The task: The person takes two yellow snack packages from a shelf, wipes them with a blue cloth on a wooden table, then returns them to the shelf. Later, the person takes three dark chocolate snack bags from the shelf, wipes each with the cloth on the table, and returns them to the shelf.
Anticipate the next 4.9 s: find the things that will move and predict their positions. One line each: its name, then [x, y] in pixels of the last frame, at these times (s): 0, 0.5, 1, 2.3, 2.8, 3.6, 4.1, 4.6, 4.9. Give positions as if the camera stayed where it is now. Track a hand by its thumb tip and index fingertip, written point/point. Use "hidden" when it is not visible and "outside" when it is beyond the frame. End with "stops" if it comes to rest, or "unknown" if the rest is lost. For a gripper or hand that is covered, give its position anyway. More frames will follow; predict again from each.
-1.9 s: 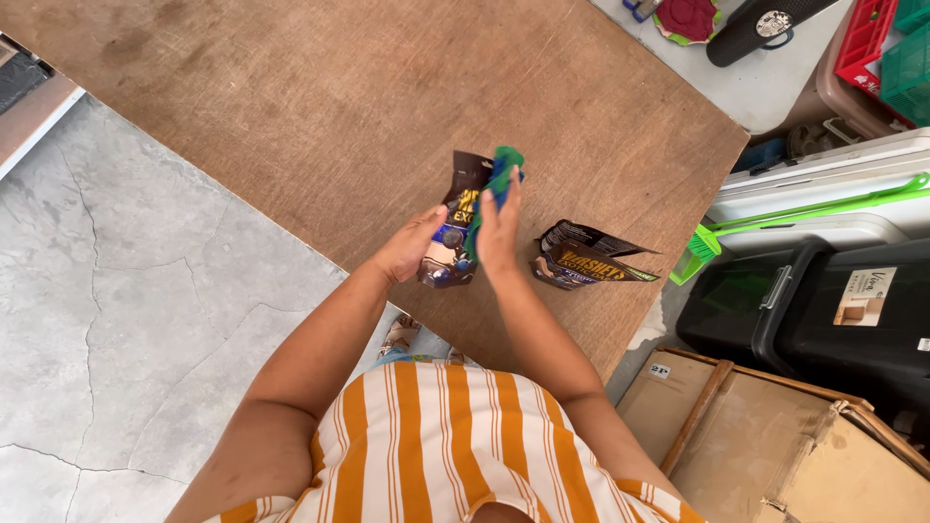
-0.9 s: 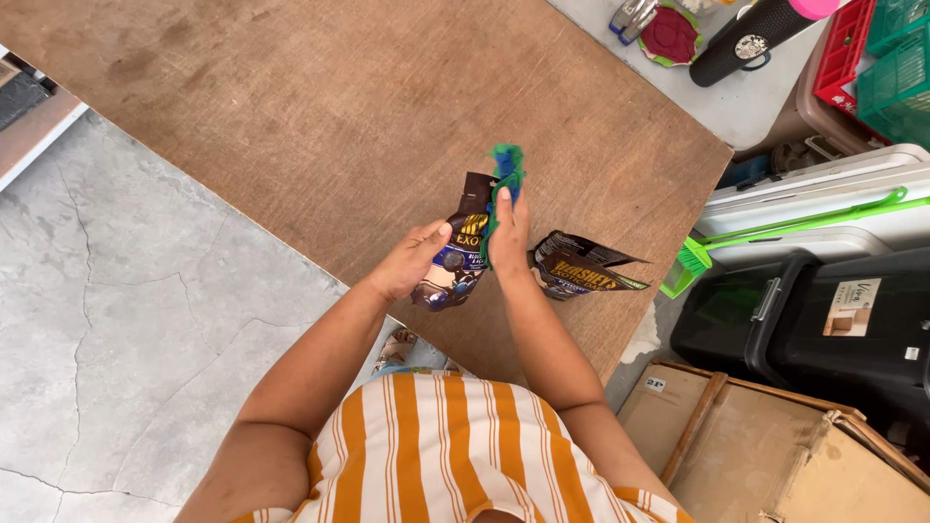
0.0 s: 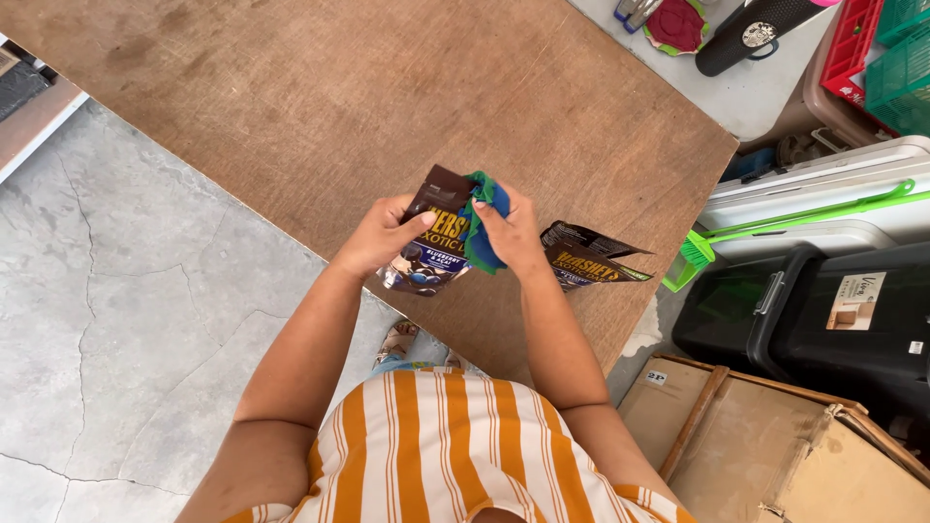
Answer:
blue cloth with green edging: [484, 221] [456, 211] [497, 187] [477, 250] [452, 235] [447, 235] [442, 199] stops
Hershey's dark chocolate bag: [433, 232] [443, 262] [423, 198] [435, 200] [427, 175] [396, 143] [521, 245] [536, 244] [538, 241]
Hershey's dark chocolate bag: [587, 269] [587, 269] [587, 269] [587, 269] [587, 269] [587, 269] [587, 269] [587, 269] [638, 198]
left hand: [430, 212]/[443, 212] [449, 232]/[443, 234] [394, 172]/[411, 177] [391, 174]/[389, 161] [404, 194]/[453, 198] [416, 188]/[402, 155] [497, 255]/[487, 218] [514, 231]/[491, 193] [521, 230]/[507, 190]
right hand: [474, 201]/[470, 191] [448, 208]/[457, 186] [489, 196]/[510, 164] [463, 220]/[461, 204] [425, 271]/[422, 212] [440, 245]/[470, 197] [525, 257]/[535, 238] [552, 253]/[563, 240] [567, 254]/[599, 220]

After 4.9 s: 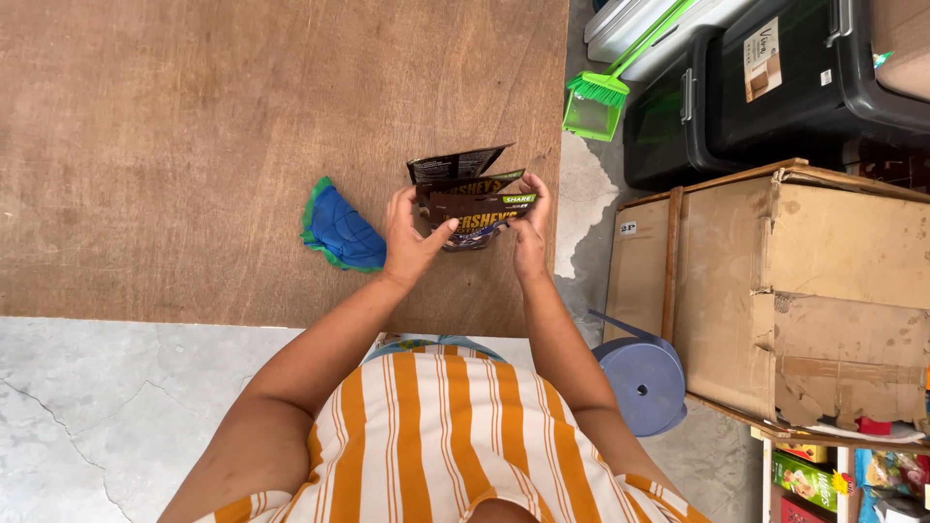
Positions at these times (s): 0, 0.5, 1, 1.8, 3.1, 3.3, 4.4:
Hershey's dark chocolate bag: [477, 222] [472, 219] [511, 244] outside outside outside outside
Hershey's dark chocolate bag: [472, 186] [472, 181] [543, 180] outside outside outside outside
left hand: [452, 220]/[423, 187] [452, 201]/[453, 195] [490, 206]/[499, 200] outside outside outside outside
right hand: [513, 222]/[531, 177] [501, 203]/[515, 177] [538, 258]/[552, 229] outside outside outside outside

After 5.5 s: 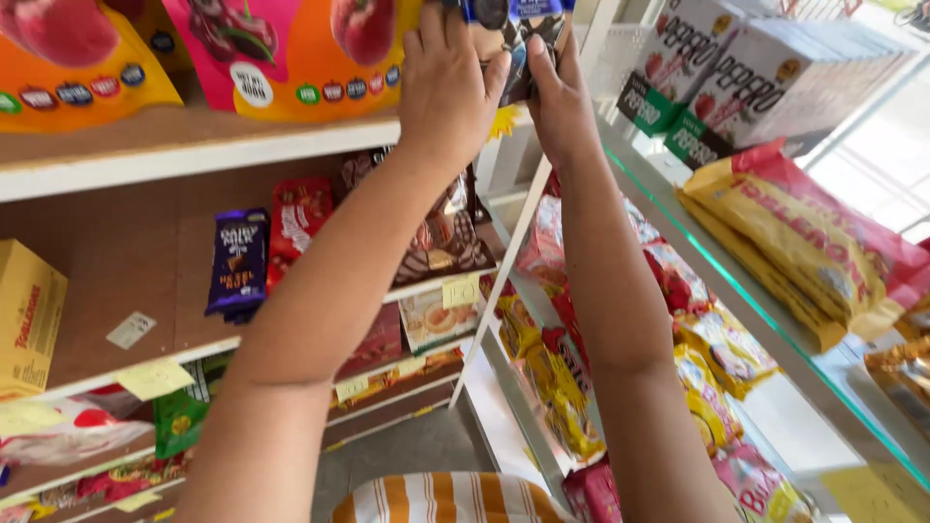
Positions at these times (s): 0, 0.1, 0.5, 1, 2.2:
Hershey's dark chocolate bag: [511, 22] [512, 13] outside outside outside
left hand: [508, 51]/[458, 1] [500, 46]/[467, 18] [472, 20]/outside [462, 33]/outside [486, 27]/outside
right hand: [539, 38]/[541, 4] [534, 26]/outside [505, 4]/outside [507, 31]/outside [475, 30]/outside

